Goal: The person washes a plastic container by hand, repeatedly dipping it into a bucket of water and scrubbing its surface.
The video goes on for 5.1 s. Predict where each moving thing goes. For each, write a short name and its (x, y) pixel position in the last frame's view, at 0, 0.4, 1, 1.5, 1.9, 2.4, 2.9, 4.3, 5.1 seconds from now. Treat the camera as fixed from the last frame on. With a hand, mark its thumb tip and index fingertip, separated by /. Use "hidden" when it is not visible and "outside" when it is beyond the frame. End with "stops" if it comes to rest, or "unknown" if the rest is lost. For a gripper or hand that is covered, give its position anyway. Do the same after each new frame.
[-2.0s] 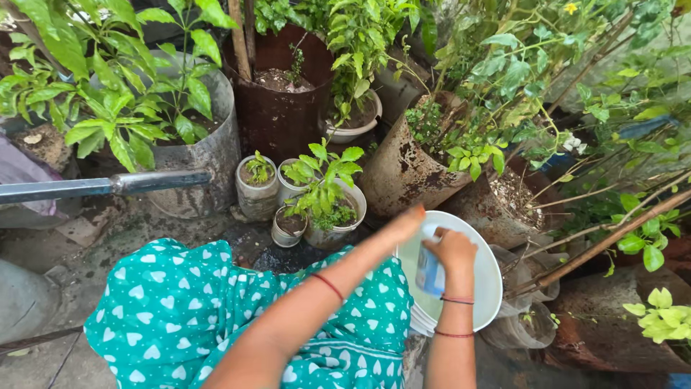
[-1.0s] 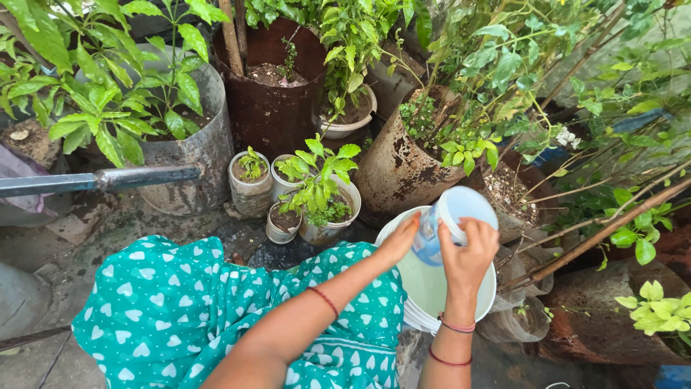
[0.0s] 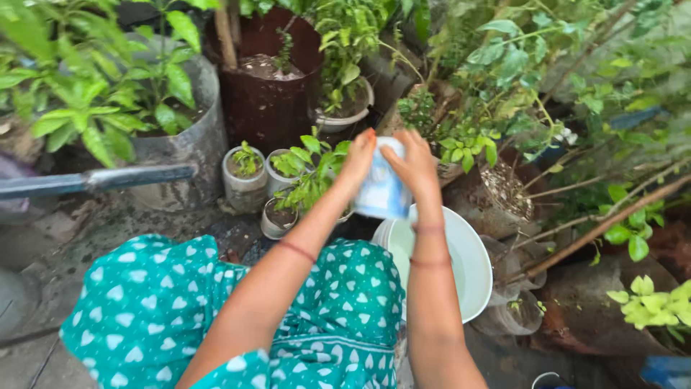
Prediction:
small white plastic container with blue label: (383, 182) (441, 286) (432, 275) (549, 262) (451, 228) (437, 286) (436, 264) (368, 156) (429, 285)
left hand: (372, 138)/(370, 131) (439, 239)/(435, 240) (426, 242)/(419, 238) (527, 238)/(546, 200) (450, 178)/(446, 174) (436, 251)/(428, 248) (432, 241)/(427, 229) (366, 97)/(368, 94) (431, 243)/(418, 243)
right hand: (384, 151)/(397, 140) (431, 261)/(441, 247) (431, 253)/(434, 246) (529, 262)/(563, 271) (451, 202)/(468, 189) (422, 258)/(421, 257) (438, 250)/(446, 246) (359, 125)/(375, 111) (424, 257)/(428, 252)

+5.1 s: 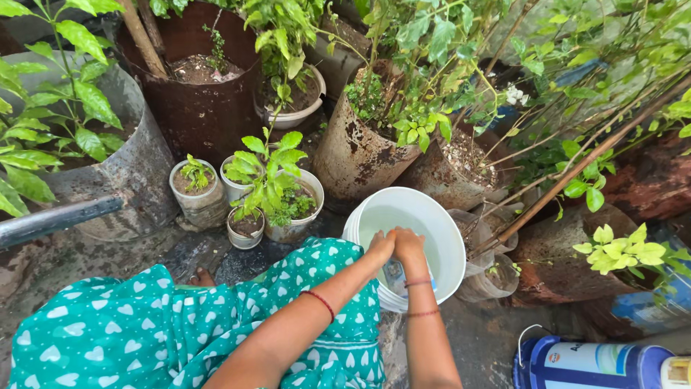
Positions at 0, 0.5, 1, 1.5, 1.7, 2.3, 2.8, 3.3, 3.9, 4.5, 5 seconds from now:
small white plastic container with blue label: (399, 270) (398, 262) (423, 239) (428, 191) (412, 231) (397, 255) (414, 233) (445, 241) (309, 197) (322, 110) (316, 198)
left hand: (394, 229)/(383, 230) (392, 230)/(386, 221) (404, 204)/(403, 180) (435, 104)/(434, 94) (408, 174)/(403, 168) (391, 226)/(380, 220) (392, 206)/(392, 187) (397, 212)/(431, 162) (286, 149)/(302, 135) (300, 52)/(321, 41) (292, 150)/(307, 140)
right hand: (391, 243)/(394, 237) (394, 240)/(396, 236) (422, 236)/(444, 238) (434, 165)/(450, 146) (408, 209)/(423, 198) (394, 233)/(407, 227) (413, 226)/(435, 230) (401, 256)/(439, 263) (296, 182)/(312, 171) (318, 99)/(345, 72) (307, 178)/(322, 169)

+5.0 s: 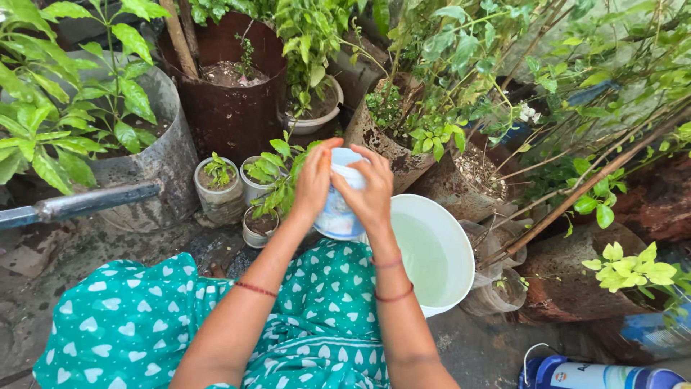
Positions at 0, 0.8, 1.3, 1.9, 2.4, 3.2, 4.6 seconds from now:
small white plastic container with blue label: (341, 194) (330, 167) (426, 253) (412, 264) (431, 220) (289, 41) (336, 155)
left hand: (323, 150)/(335, 141) (311, 119)/(317, 119) (427, 210)/(423, 209) (416, 231)/(404, 227) (427, 226)/(430, 199) outside (287, 109)/(298, 114)
right hand: (335, 175)/(349, 168) (316, 123)/(323, 113) (423, 224)/(433, 219) (407, 239)/(409, 233) (422, 218)/(437, 217) unknown

